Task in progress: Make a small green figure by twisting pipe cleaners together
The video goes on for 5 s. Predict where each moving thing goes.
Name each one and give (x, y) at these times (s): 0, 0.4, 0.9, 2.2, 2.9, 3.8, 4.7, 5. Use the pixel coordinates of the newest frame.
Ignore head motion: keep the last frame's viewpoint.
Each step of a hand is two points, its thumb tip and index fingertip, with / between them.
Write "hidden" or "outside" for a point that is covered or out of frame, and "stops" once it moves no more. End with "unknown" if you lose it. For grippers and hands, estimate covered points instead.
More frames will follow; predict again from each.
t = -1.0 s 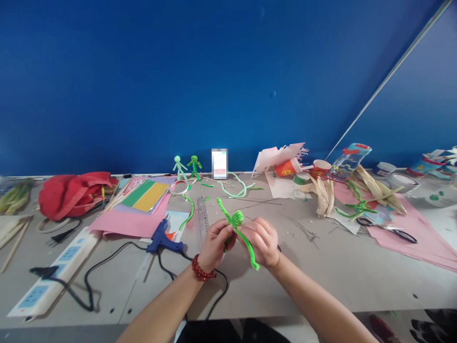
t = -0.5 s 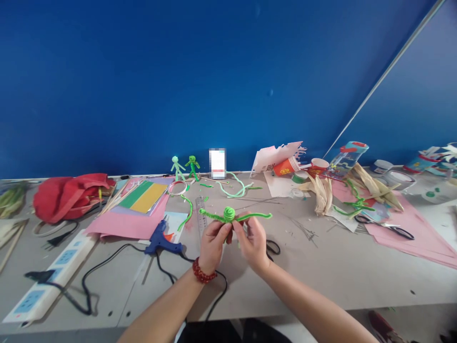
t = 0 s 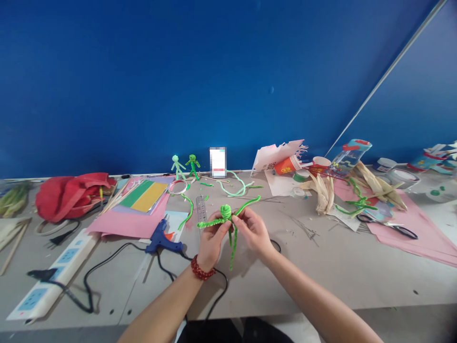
right hand: (234, 218)/(235, 224) (236, 223)/(233, 223) (236, 224)/(238, 222) (239, 226)/(240, 225) (236, 226)/(240, 219) (240, 225)/(232, 225) (236, 222)/(237, 224) (237, 220)/(238, 225)

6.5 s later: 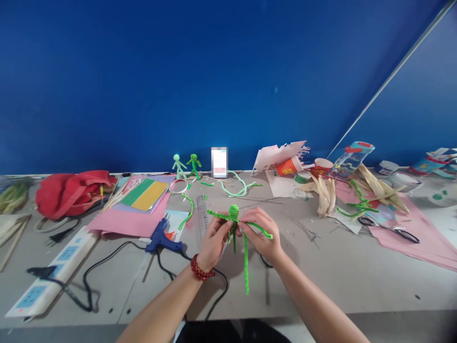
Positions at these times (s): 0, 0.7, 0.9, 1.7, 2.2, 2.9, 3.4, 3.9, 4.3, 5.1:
left hand: (233, 221)/(232, 219) (234, 224)/(232, 218) (235, 225)/(233, 218) (236, 224)/(233, 220) (234, 222)/(231, 218) (232, 219)/(229, 219) (232, 222)/(228, 217) (232, 222)/(229, 219) (234, 222)/(231, 223) (236, 229)/(235, 229)
right hand: (243, 224)/(240, 224) (239, 224)/(242, 221) (239, 224)/(241, 221) (239, 224)/(241, 224) (239, 223)/(239, 221) (245, 229)/(243, 225) (238, 227)/(232, 227) (241, 229)/(231, 230) (239, 228)/(231, 227) (239, 224)/(243, 226)

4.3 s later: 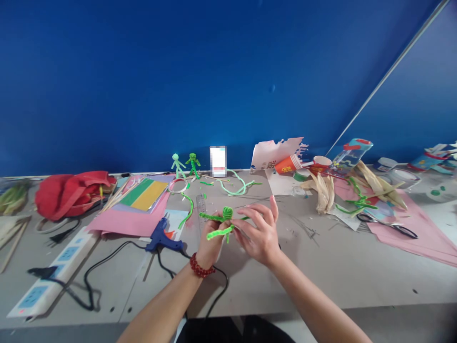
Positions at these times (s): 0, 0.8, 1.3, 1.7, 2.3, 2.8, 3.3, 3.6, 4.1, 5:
left hand: (233, 220)/(230, 221) (235, 227)/(234, 227) (234, 223)/(233, 222) (233, 222)/(233, 220) (234, 220)/(233, 222) (233, 220)/(234, 216) (233, 220)/(234, 218) (233, 222)/(235, 218) (233, 219)/(232, 216) (226, 215)/(223, 214)
right hand: (237, 226)/(230, 225) (238, 221)/(242, 224) (241, 228)/(236, 221) (241, 224)/(236, 223) (242, 224)/(237, 225) (240, 220)/(240, 221) (239, 221)/(239, 222) (240, 221)/(241, 224) (238, 221)/(237, 220) (234, 229)/(229, 229)

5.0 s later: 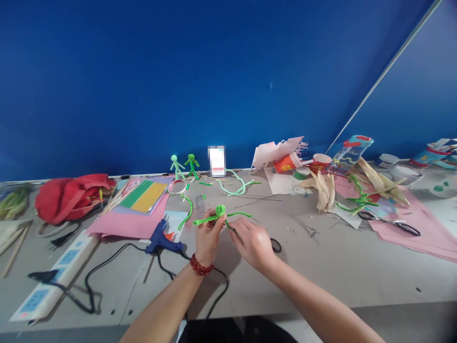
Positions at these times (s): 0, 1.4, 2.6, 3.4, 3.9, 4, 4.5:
green pipe cleaner figure: (221, 215) (225, 222) (225, 222) (220, 217) (227, 219) (228, 222) (220, 218)
left hand: (225, 216)/(222, 215) (230, 222)/(229, 220) (234, 223)/(231, 221) (225, 217)/(224, 214) (232, 221)/(229, 218) (233, 223)/(231, 220) (228, 218)/(226, 216)
right hand: (233, 229)/(229, 229) (232, 225)/(233, 238) (242, 219)/(243, 224) (231, 231)/(232, 235) (247, 217)/(247, 223) (246, 217)/(248, 223) (238, 220)/(240, 229)

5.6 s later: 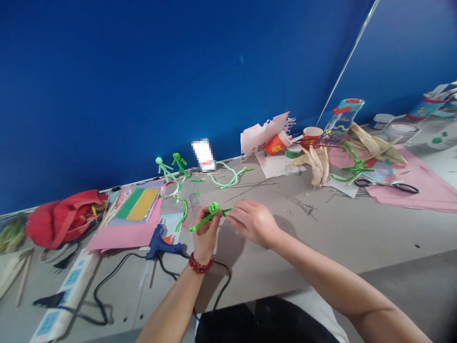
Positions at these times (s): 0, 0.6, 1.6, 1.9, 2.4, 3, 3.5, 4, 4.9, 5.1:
green pipe cleaner figure: (214, 212) (213, 217) (207, 213) (210, 214) (218, 220) (215, 221) (209, 216) stops
left hand: (220, 212)/(217, 212) (223, 217)/(220, 216) (214, 213)/(213, 211) (218, 213)/(216, 212) (224, 220)/(223, 220) (221, 220)/(220, 219) (216, 215)/(216, 215) (219, 214)/(218, 213) unknown
right hand: (229, 218)/(231, 221) (229, 213)/(235, 221) (224, 220)/(230, 233) (231, 218)/(232, 221) (232, 207)/(237, 211) (228, 214)/(235, 222) (224, 218)/(230, 230) (225, 219)/(229, 226) (221, 221)/(231, 234) (223, 222)/(230, 231)

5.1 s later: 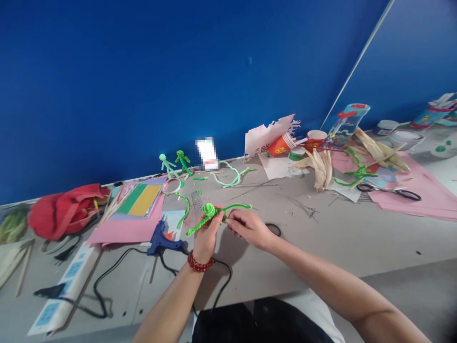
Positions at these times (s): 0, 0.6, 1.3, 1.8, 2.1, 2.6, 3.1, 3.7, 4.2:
green pipe cleaner figure: (210, 213) (223, 220) (212, 219) (216, 219) (221, 221) (216, 222) (206, 214) (216, 218) (220, 221)
left hand: (221, 213)/(220, 210) (231, 219)/(232, 219) (223, 215)/(224, 215) (227, 217)/(227, 214) (230, 221)/(232, 217) (230, 222)/(229, 222) (219, 213)/(218, 213) (227, 217)/(228, 215) (233, 221)/(233, 220)
right hand: (227, 220)/(233, 230) (238, 208)/(238, 212) (229, 213)/(236, 229) (236, 219)/(236, 224) (240, 211)/(241, 216) (235, 211)/(242, 219) (229, 215)/(233, 227) (235, 216)/(235, 220) (236, 209)/(242, 215)

